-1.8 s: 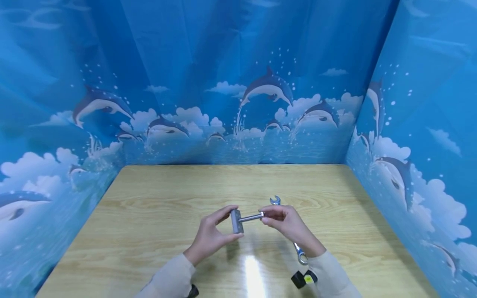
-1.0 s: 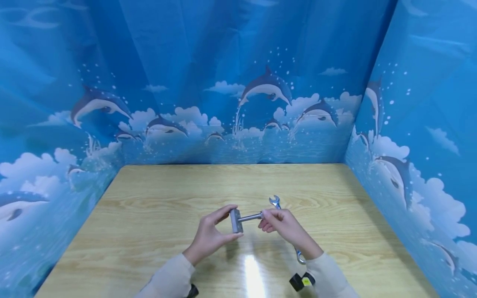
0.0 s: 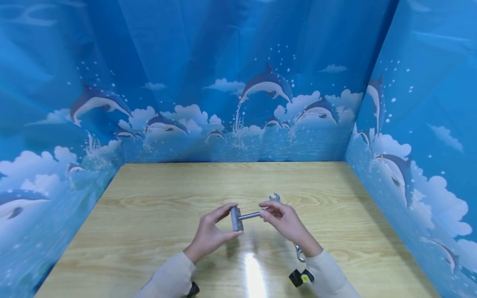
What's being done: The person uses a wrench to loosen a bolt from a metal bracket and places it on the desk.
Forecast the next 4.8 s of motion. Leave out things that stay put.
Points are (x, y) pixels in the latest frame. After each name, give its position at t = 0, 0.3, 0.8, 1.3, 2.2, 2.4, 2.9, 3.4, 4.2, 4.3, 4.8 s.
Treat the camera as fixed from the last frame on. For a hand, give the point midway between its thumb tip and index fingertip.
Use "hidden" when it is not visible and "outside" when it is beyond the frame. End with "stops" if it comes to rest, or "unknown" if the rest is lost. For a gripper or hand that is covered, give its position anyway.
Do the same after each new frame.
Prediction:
right hand: (259, 210) (261, 213) (259, 215) (259, 212) (258, 215) (258, 213) (261, 218) stops

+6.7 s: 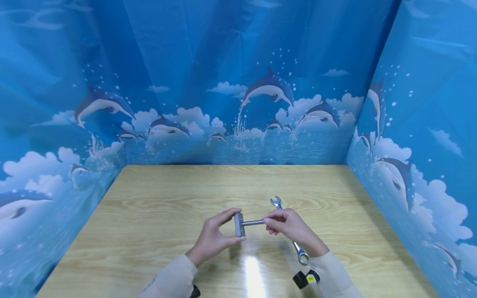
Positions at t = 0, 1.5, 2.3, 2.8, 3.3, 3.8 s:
square metal bracket with holes: (239, 224) (239, 226) (226, 223) (218, 227) (234, 220) (239, 216)
long silver hex bolt: (255, 222) (255, 224) (259, 219) (260, 217) (262, 215) (263, 214)
left hand: (242, 224) (243, 226) (226, 220) (220, 225) (230, 220) (234, 218)

